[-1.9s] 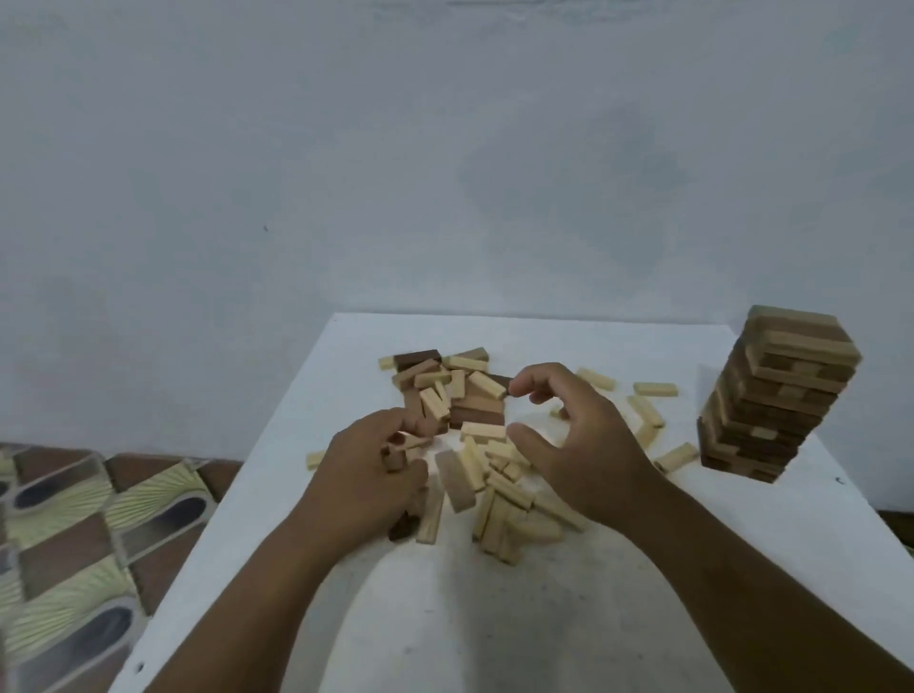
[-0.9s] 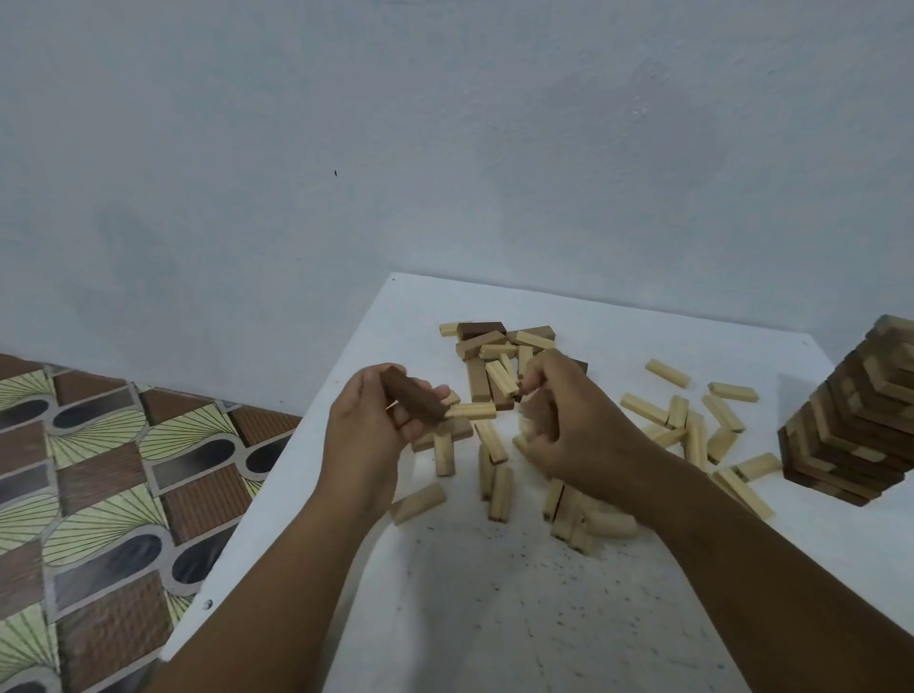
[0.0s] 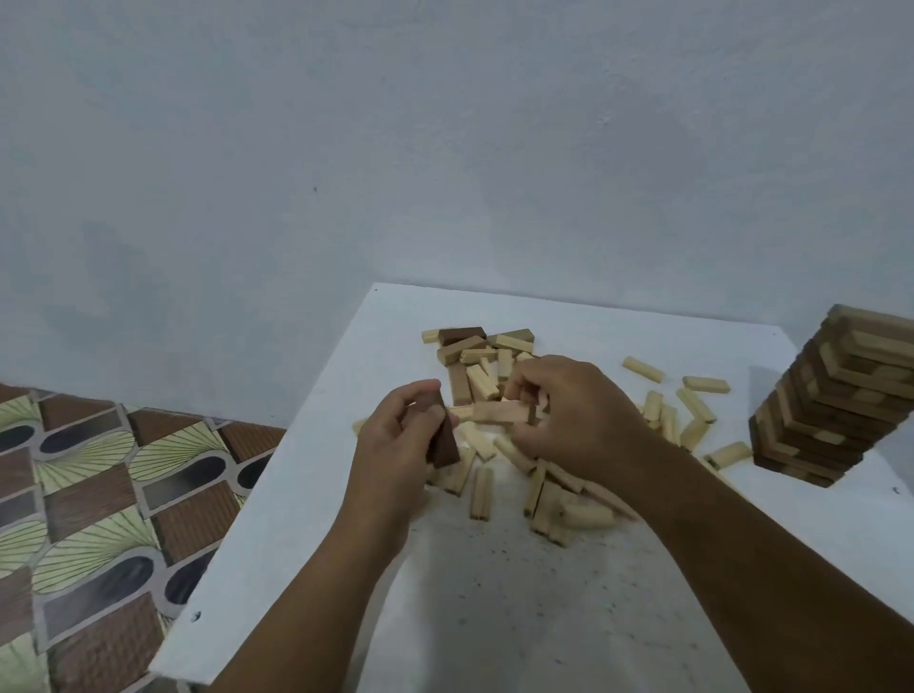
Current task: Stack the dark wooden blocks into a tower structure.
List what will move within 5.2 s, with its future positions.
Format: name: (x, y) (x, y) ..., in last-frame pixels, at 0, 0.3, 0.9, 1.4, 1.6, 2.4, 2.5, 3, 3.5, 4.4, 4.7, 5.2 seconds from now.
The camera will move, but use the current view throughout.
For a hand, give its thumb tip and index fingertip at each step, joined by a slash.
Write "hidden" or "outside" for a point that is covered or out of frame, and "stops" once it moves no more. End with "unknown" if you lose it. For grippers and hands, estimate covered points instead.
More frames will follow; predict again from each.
dark brown wooden block: (438, 433) (603, 489) (719, 562) (740, 571) (740, 569) (877, 446) outside outside (877, 318) (869, 319) stops
medium brown wooden block: hidden hidden (845, 575) (782, 584) (793, 586) outside outside outside outside stops
tan brown wooden block: (500, 413) (664, 484) (764, 579) (759, 576) (763, 578) (906, 457) outside outside (906, 326) stops
left hand: (431, 408)/(443, 386) (602, 463)/(596, 448) (722, 529)/(710, 503) (762, 643)/(761, 512) (758, 636)/(773, 504) (880, 504)/outside outside outside (889, 353)/(911, 253) (898, 355)/(899, 238) (902, 321)/(911, 218) (637, 332)/(652, 302)
right hand: (521, 430)/(512, 407) (677, 518)/(687, 496) (829, 602)/(833, 563) (781, 554)/(769, 504) (788, 637)/(763, 511) (912, 523)/outside outside outside outside outside outside (676, 341)/(678, 297)

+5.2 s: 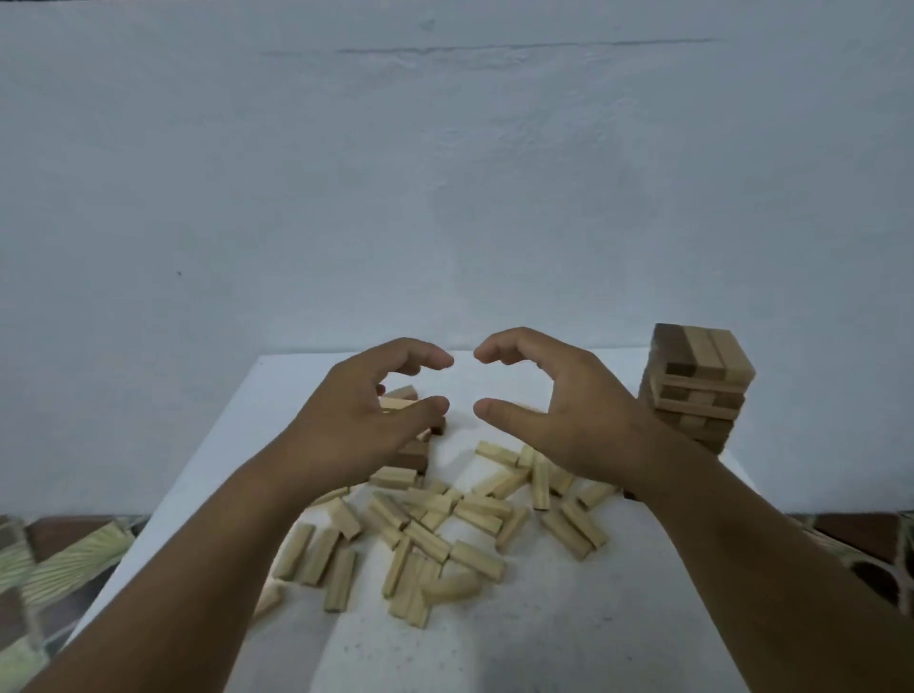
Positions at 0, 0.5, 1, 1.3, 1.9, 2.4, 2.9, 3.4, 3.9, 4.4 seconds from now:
dark reddish-brown wooden block: (407, 462) (407, 462) (393, 480) (392, 460) (354, 427) (473, 556) (535, 648) (548, 652) (542, 644) (548, 654)
tan brown wooden block: (411, 447) (411, 447) (411, 450) (440, 423) hidden hidden hidden (592, 647) (589, 622) (588, 621)
dark brown wooden block: (436, 424) (436, 424) (436, 424) (436, 424) (437, 417) (547, 540) (575, 637) (571, 638) (567, 632) (566, 631)
left hand: (445, 396)/(453, 365) (394, 464)/(413, 460) (392, 465)/(401, 465) (394, 454)/(395, 447) (360, 428)/(357, 402) (483, 565)/(468, 510) (551, 656)/(523, 570) (547, 666)/(543, 588) (543, 672)/(553, 580) (511, 615)/(551, 606)
right hand: (476, 402)/(475, 358) (450, 454)/(431, 439) (416, 465)/(418, 449) (436, 413)/(443, 392) (449, 428)/(440, 406) (554, 574)/(558, 549) (657, 653)/(613, 605) (597, 628)/(592, 619) (594, 636)/(587, 618) outside/(576, 653)

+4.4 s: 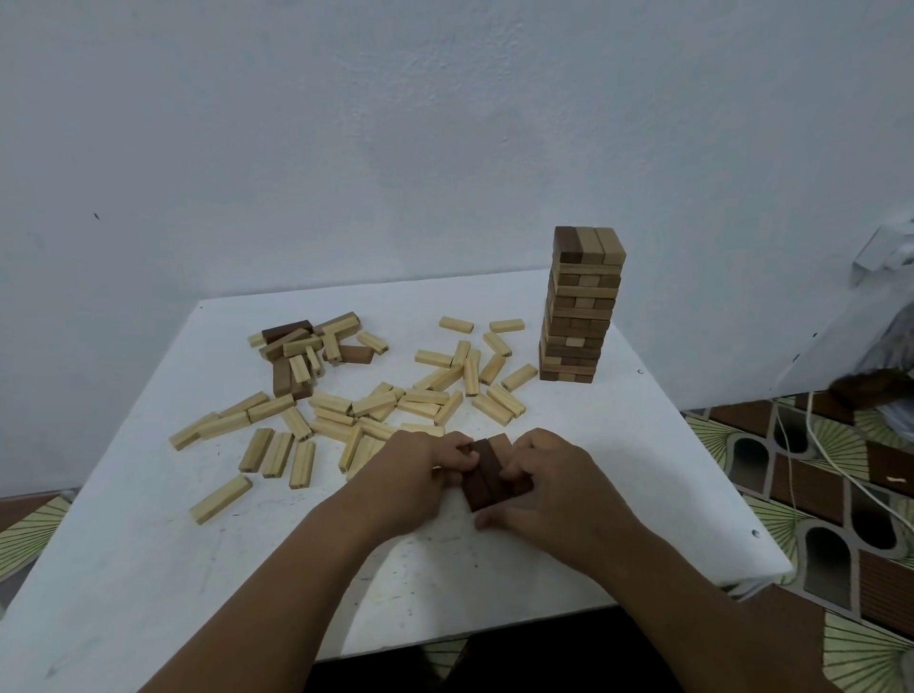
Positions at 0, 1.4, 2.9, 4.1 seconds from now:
dark reddish-brown wooden block: (476, 483) (484, 505) (483, 505) (597, 240)
tan brown wooden block: (506, 456) (483, 463) (483, 461) (590, 209)
dark brown wooden block: (491, 470) (484, 481) (484, 481) (593, 223)
left hand: (448, 468)/(481, 459) (464, 526)/(462, 489) (454, 524)/(456, 496) (567, 254)/(541, 201)
right hand: (472, 520)/(499, 482) (501, 522)/(506, 466) (505, 523)/(516, 467) (623, 251)/(646, 197)

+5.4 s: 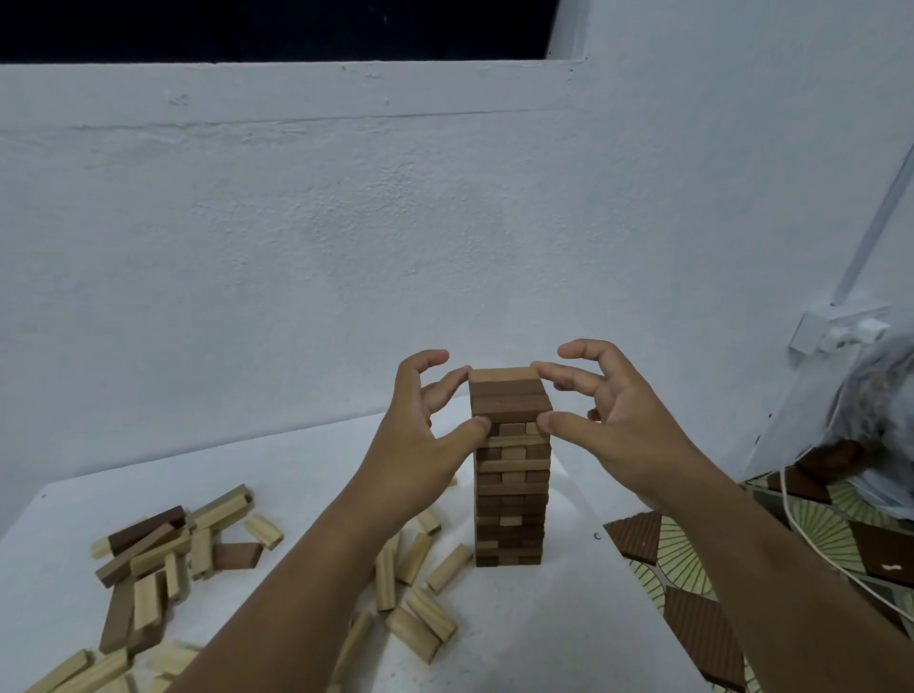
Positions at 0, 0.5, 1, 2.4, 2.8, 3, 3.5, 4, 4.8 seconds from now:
medium brown wooden block: (136, 553) (136, 553) (136, 553) (33, 572) (82, 611) (197, 663) outside outside outside
greyish tan wooden block: (221, 503) (221, 503) (221, 503) (200, 520) (227, 507) (305, 620) outside outside outside
reddish-brown wooden block: (236, 556) (236, 556) (236, 556) hidden (256, 510) (341, 597) outside outside outside
left hand: (483, 416)/(451, 353) (411, 436)/(388, 365) (149, 631)/(150, 613) (23, 610)/(32, 579) (86, 654)/(73, 627) outside/(181, 665) outside outside outside
right hand: (537, 421)/(554, 354) (484, 424)/(489, 350) (260, 602)/(248, 540) (215, 526)/(219, 512) (211, 534)/(227, 522) (272, 637)/(287, 578) outside outside outside

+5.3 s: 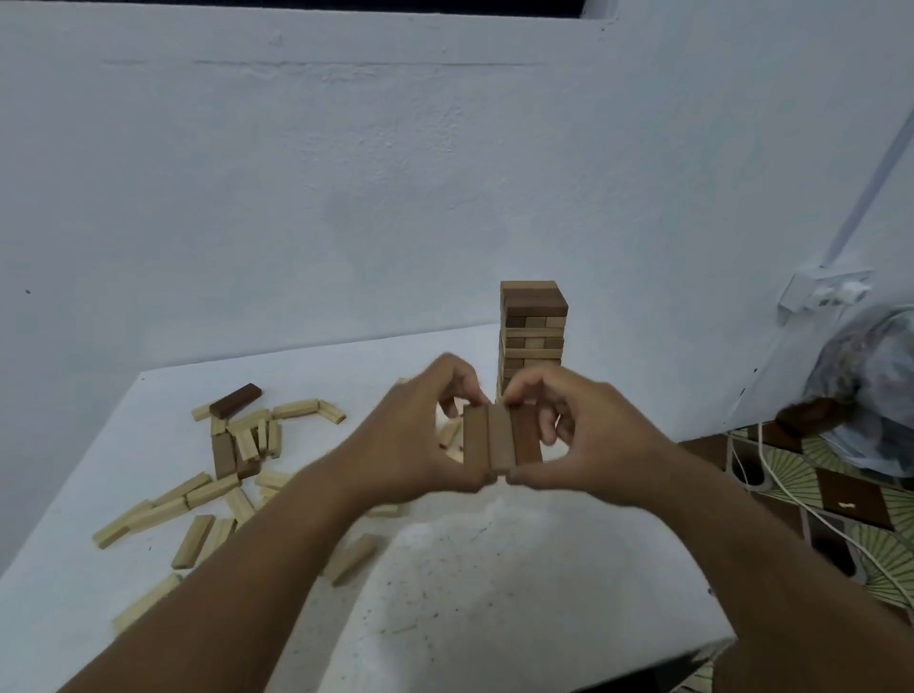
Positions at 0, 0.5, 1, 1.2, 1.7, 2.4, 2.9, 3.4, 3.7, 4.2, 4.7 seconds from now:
medium brown wooden block: (476, 440) (510, 276) (513, 281) (513, 285) stops
greyish tan wooden block: (501, 439) (532, 274) (533, 281) (534, 285) stops
reddish-brown wooden block: (527, 437) (555, 273) (552, 280) (553, 284) stops
greyish brown wooden block: (224, 454) (224, 454) (224, 454) (224, 454) (224, 454) (224, 454) (224, 454) (201, 454) hidden hidden hidden
reddish-brown wooden block: (249, 466) (249, 466) (249, 466) (249, 466) (249, 466) (249, 466) (249, 466) (251, 450) (253, 452) (263, 446) (249, 444)
dark brown wooden block: (236, 400) (236, 400) (236, 400) (236, 400) (236, 400) (236, 400) (236, 400) (236, 400) (236, 400) (238, 397) (169, 467)
left hand: (496, 480)/(480, 398) (533, 301)/(513, 229) (531, 300)/(520, 236) (531, 304)/(520, 239) (534, 302)/(521, 240) (443, 278)/(431, 218) (214, 428)/(213, 402) (212, 457)/(199, 414) (183, 433)/(177, 397) (235, 402)/(223, 401) (178, 488)/(150, 497)
right hand: (509, 483)/(509, 407) (541, 301)/(542, 236) (541, 301)/(537, 244) (544, 306)/(536, 248) (544, 309)/(533, 251) (456, 254)/(459, 227) (268, 393)/(265, 375) (254, 442)/(258, 451) (223, 446)/(274, 442) (247, 448)/(293, 441) (242, 458)/(264, 454)

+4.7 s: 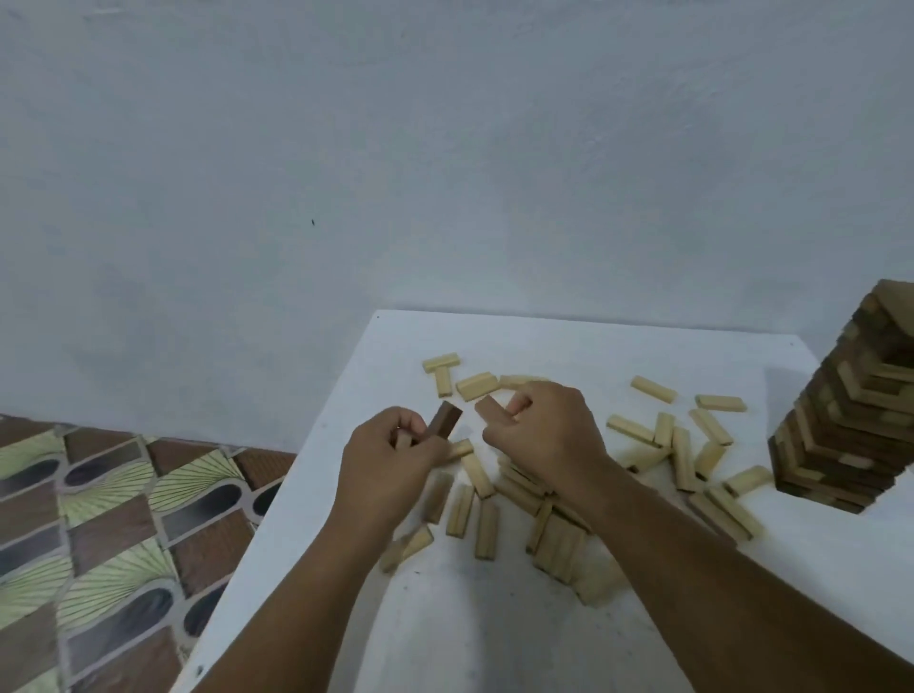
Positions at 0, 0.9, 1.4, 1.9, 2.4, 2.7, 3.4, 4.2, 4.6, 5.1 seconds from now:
greyish brown wooden block: hidden hidden hidden (757, 629) (768, 631) (764, 624) (770, 626) (817, 680) (841, 668) outside
reddish-brown wooden block: (493, 413) (875, 682) (864, 669) (871, 675) (859, 662) (853, 655) (857, 656) (835, 623) (862, 617) outside
dark brown wooden block: (441, 423) (786, 632) (803, 643) (803, 643) (797, 638) (794, 636) (800, 637) (819, 645) (835, 634) outside
left hand: (446, 446)/(424, 449) (804, 622)/(778, 608) (745, 578)/(779, 571) (752, 606)/(746, 591) (729, 610)/(791, 590) (730, 611)/(789, 573) (729, 609)/(780, 586) (781, 682)/(807, 677) (799, 678)/(826, 628) outside
right hand: (492, 428)/(511, 429) (854, 662)/(853, 657) (834, 662)/(837, 642) (850, 666)/(835, 644) outside/(806, 619) (807, 686)/(804, 616) (758, 668)/(794, 611) outside/(799, 610) outside/(856, 616) outside

